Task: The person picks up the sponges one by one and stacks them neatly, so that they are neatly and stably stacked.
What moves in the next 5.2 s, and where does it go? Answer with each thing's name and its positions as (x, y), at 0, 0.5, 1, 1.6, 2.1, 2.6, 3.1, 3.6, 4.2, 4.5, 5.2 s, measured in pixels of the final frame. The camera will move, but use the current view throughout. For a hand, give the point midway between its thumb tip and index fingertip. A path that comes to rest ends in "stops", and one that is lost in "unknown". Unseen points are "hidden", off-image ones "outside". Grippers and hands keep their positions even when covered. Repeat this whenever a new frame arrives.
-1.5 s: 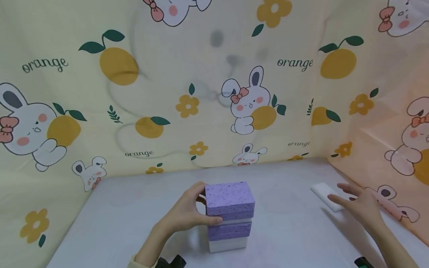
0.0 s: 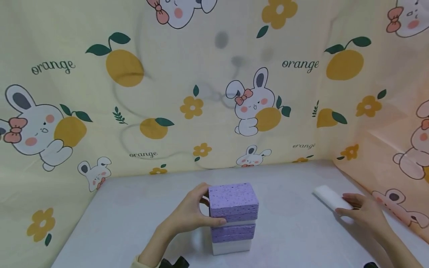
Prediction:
white sponge: (331, 198) (327, 197) (324, 195) (320, 196) (318, 197) (313, 194) (307, 194) (299, 189) (272, 176) (247, 179) (233, 190)
right hand: (342, 201) (339, 200) (336, 200) (333, 199) (331, 199) (326, 198) (321, 199) (312, 193) (286, 179) (264, 180) (248, 187)

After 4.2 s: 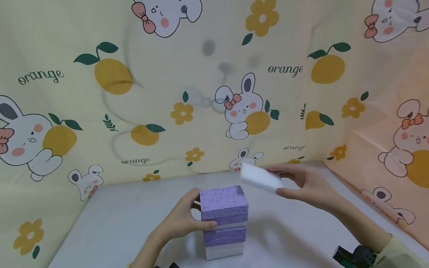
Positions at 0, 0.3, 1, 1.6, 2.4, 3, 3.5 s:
white sponge: (261, 178) (237, 182) (223, 193) (222, 195) (222, 195) (222, 198) (223, 199)
left hand: (219, 211) (218, 211) (218, 208) (218, 209) (217, 207) (218, 208) (206, 192)
right hand: (275, 180) (253, 182) (237, 190) (236, 191) (235, 191) (236, 194) (242, 186)

